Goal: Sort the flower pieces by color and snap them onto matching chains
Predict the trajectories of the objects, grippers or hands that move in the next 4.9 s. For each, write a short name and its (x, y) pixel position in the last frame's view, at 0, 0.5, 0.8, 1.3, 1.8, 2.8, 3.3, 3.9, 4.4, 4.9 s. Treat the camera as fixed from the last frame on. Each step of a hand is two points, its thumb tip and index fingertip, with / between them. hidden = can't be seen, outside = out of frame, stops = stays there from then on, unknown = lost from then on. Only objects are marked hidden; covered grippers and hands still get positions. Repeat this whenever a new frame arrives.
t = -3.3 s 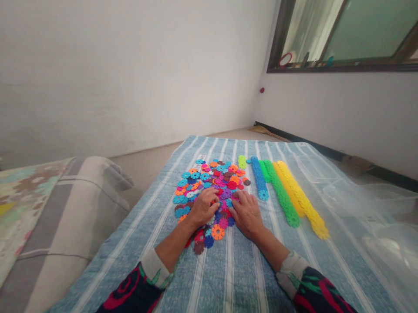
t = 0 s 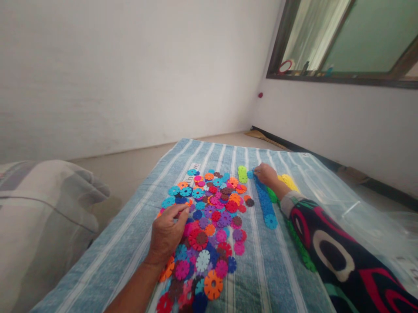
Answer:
left hand: (188, 210)/(189, 208) (177, 206)/(180, 206) (176, 206)/(179, 206) (175, 205)/(179, 205) (176, 206)/(179, 205) (178, 207)/(182, 205) (177, 206)/(180, 204) (176, 207)/(180, 204) stops

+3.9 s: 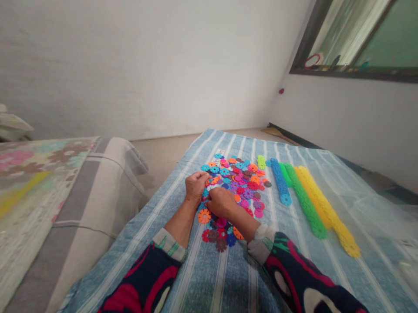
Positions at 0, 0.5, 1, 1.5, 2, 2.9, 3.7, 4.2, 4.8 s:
small blue flower piece: hidden hidden hidden (215, 191) (224, 181) (267, 159) stops
left hand: (209, 175)/(210, 175) (208, 173)/(209, 173) (208, 173)/(208, 173) (212, 174)/(213, 175) (221, 178)/(222, 177) (212, 173)/(212, 174) stops

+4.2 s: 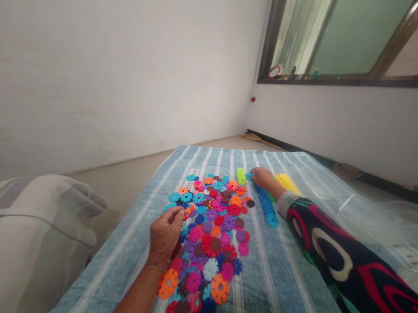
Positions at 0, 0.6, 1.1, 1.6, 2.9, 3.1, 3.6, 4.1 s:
right hand: (254, 177)/(251, 174) (250, 179)/(248, 175) (235, 203)/(240, 200) (213, 222)/(223, 217) (236, 204)/(237, 207) (235, 208)/(236, 210) (234, 205)/(234, 210) (238, 216)/(245, 220)

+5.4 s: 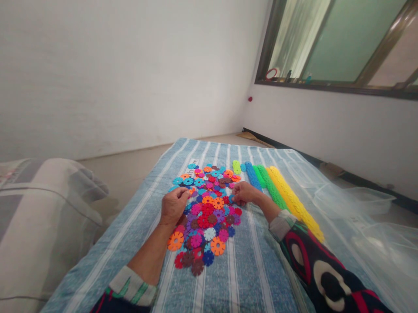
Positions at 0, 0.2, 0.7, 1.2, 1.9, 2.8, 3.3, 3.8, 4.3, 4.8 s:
small blue flower piece: (231, 198) (233, 195) (236, 194) (234, 194) (243, 168) stops
right hand: (233, 201)/(236, 197) (233, 200)/(237, 196) (240, 196)/(240, 196) (238, 195)/(237, 196) (247, 172)/(245, 171) (248, 171)/(244, 169) (247, 172)/(245, 170) (245, 171)/(243, 169) (224, 208)/(224, 203) (211, 221)/(208, 218)

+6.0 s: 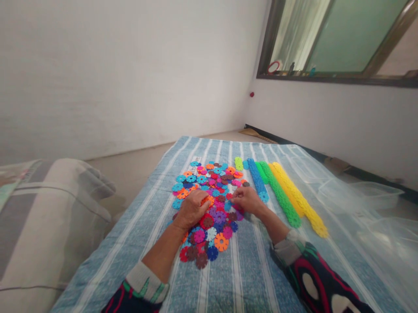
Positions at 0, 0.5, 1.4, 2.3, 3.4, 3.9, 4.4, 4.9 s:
small blue flower piece: hidden hidden (227, 206) (223, 199) (245, 164) stops
left hand: (208, 201)/(210, 199) (217, 204)/(219, 202) (222, 212)/(225, 207) (219, 201)/(224, 199) (213, 198)/(216, 198) (213, 199)/(216, 199) (213, 199)/(216, 199) (206, 195)/(209, 195)
right hand: (231, 201)/(233, 203) (229, 207)/(228, 207) (228, 205)/(232, 206) (227, 199)/(222, 202) (250, 167)/(248, 167) (250, 168)/(247, 166) (250, 167)/(247, 166) (231, 192)/(231, 191)

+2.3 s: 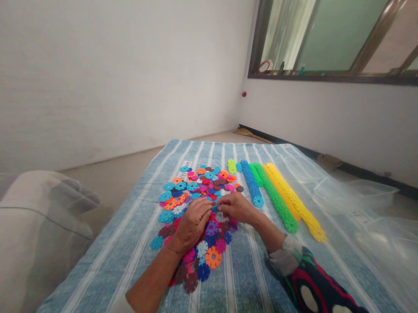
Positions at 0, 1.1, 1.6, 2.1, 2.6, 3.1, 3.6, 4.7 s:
small blue flower piece: (216, 209) (239, 167) (238, 167) (239, 168) stops
left hand: (211, 211)/(216, 209) (204, 209)/(208, 208) (204, 209)/(208, 209) (204, 209)/(208, 209) (197, 205)/(200, 205) (207, 215)/(210, 213) (205, 210)/(207, 212) (218, 217)/(223, 211)
right hand: (220, 208)/(214, 212) (244, 170)/(243, 170) (244, 171)/(242, 169) (244, 170)/(241, 169) (224, 199)/(225, 198) (227, 213)/(227, 215) (217, 226)/(219, 227) (225, 217)/(219, 214)

